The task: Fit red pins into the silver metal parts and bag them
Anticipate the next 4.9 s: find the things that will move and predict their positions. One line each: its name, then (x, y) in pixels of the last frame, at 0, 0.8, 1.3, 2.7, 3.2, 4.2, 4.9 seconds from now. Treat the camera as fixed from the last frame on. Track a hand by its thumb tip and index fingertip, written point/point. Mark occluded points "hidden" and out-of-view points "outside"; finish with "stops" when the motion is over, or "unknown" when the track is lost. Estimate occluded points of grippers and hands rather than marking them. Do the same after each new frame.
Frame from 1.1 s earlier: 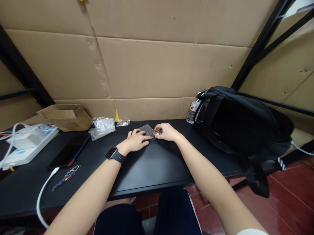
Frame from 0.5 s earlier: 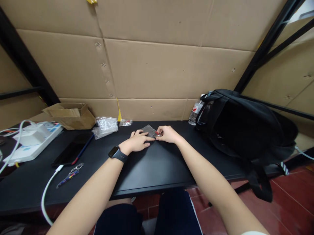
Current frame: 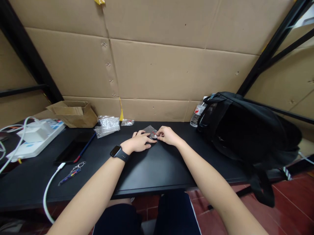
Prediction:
left hand: (150, 146)/(156, 142) (149, 146)/(155, 143) (149, 147)/(155, 145) (147, 149)/(154, 146) (148, 139)/(150, 135) (149, 138)/(150, 135) (146, 131)/(148, 125)
right hand: (159, 138)/(156, 136) (154, 135)/(156, 132) (156, 136)/(155, 132) (154, 134)/(155, 130) (161, 136)/(158, 132) (159, 138)/(155, 135) (157, 132)/(155, 127)

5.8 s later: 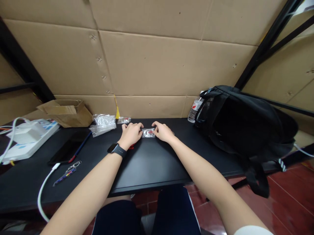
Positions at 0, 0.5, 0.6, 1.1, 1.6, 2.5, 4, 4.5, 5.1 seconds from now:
small clear plastic bag: (148, 133) (148, 129) (144, 128) (138, 124) (135, 119) stops
pair of silver discs with red pins: (149, 133) (148, 130) (145, 128) (139, 124) (136, 120) stops
round silver metal disc: hidden hidden hidden hidden (169, 136) (156, 123) (149, 126) (153, 129) (158, 130)
small red pin: hidden hidden hidden hidden hidden (144, 126) (147, 125) (155, 128) (158, 127)
left hand: (142, 131)/(144, 128) (149, 138)/(150, 131) (146, 136)/(146, 129) (144, 132)/(142, 128) (136, 132)/(135, 133) (146, 128)/(146, 126) (146, 124)/(150, 123) (139, 131)/(143, 129) (135, 138)/(136, 139)
right hand: (155, 132)/(152, 128) (160, 126)/(156, 123) (160, 126)/(156, 123) (161, 125)/(157, 124) (164, 134)/(163, 128) (155, 131)/(155, 120) (151, 127)/(152, 130) (157, 127)/(157, 129) (171, 139)/(169, 132)

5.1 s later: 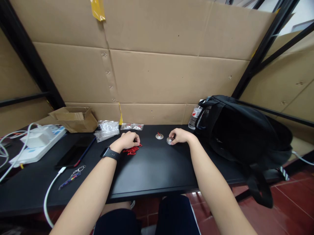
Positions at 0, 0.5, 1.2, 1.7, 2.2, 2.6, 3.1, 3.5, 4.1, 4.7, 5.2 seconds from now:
round silver metal disc: (170, 140) (167, 137) (152, 133) (152, 133) (151, 132) (151, 133) (150, 135) (149, 138) stops
small red pin: (139, 144) (143, 137) (149, 134) (150, 133) (149, 132) (149, 134) (150, 136) (151, 137) (147, 136) stops
left hand: (138, 144)/(138, 144) (144, 138)/(143, 138) (150, 133)/(150, 134) (149, 133)/(150, 134) (148, 132)/(149, 133) (149, 133)/(150, 134) (152, 136)/(152, 133) (151, 138)/(151, 139) (147, 136)/(149, 138) stops
right hand: (172, 145)/(170, 139) (169, 144)/(168, 136) (151, 139)/(152, 130) (149, 138)/(151, 130) (149, 138)/(151, 132) (151, 134)/(152, 134) (153, 136)/(154, 137) (153, 136)/(153, 137) (163, 136)/(159, 135) (162, 137)/(161, 138) (161, 138)/(159, 139)

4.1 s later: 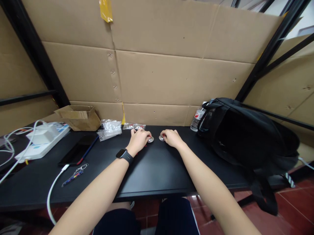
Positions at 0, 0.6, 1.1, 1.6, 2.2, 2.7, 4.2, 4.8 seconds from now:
round silver metal disc: (161, 138) (161, 138) (160, 140) (156, 131) (155, 134) (157, 132) (162, 140) (159, 141)
round silver metal disc: (151, 140) (151, 139) (151, 138) (151, 132) (153, 134) (156, 132) (161, 141) (158, 141)
small red pin: (150, 137) (150, 137) (150, 136) (149, 133) (151, 134) (153, 132) (160, 139) hidden
small clear plastic bag: hidden hidden hidden hidden hidden (114, 129) (152, 136) (151, 137)
left hand: (150, 136)/(151, 138) (149, 136)/(150, 139) (149, 136)/(150, 138) (148, 132)/(149, 132) (151, 133)/(152, 133) (115, 133)/(113, 132) (152, 150)/(156, 146) (150, 154)/(157, 148)
right hand: (165, 137)/(161, 136) (164, 138)/(163, 139) (163, 139)/(161, 140) (158, 132)/(159, 132) (155, 134)/(154, 129) (157, 131)/(156, 127) (161, 147)/(161, 141) (157, 145)/(157, 142)

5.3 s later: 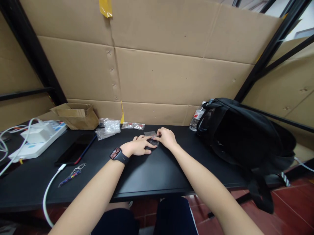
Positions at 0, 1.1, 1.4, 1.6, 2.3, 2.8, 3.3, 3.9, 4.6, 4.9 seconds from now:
left hand: (150, 153)/(157, 148) (148, 136)/(148, 136) (147, 137)/(150, 132) (147, 137)/(151, 138) (148, 138)/(148, 137) (151, 139)/(150, 135) (148, 139)/(151, 130) (149, 138)/(147, 139) stops
right hand: (155, 137)/(158, 136) (160, 135)/(159, 129) (160, 136)/(155, 135) (158, 142)/(154, 138) (158, 136)/(157, 132) (161, 140)/(157, 135) (159, 137)/(155, 133) (155, 143)/(153, 137) (157, 139)/(155, 132) (156, 139)/(155, 133)

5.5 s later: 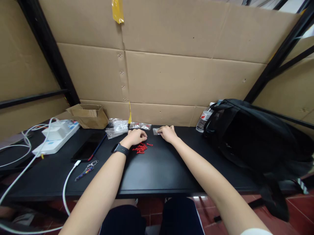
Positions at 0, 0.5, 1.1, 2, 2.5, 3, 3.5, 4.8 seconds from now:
round silver metal disc: hidden hidden (178, 142) (161, 131) stops
small red pin: (150, 144) (151, 143) (157, 136) (158, 132) stops
left hand: (146, 139)/(147, 139) (149, 144)/(150, 144) (157, 136)/(157, 137) (158, 132)/(159, 133) (157, 132)/(159, 134) (157, 133)/(159, 134) (158, 133)/(159, 134) (159, 134)/(161, 131)
right hand: (161, 133)/(157, 134) (160, 131)/(156, 127) (180, 147)/(176, 139) (161, 138)/(161, 128) (160, 138)/(161, 129) (159, 138)/(160, 130) (159, 136)/(161, 132) (163, 133)/(163, 133)

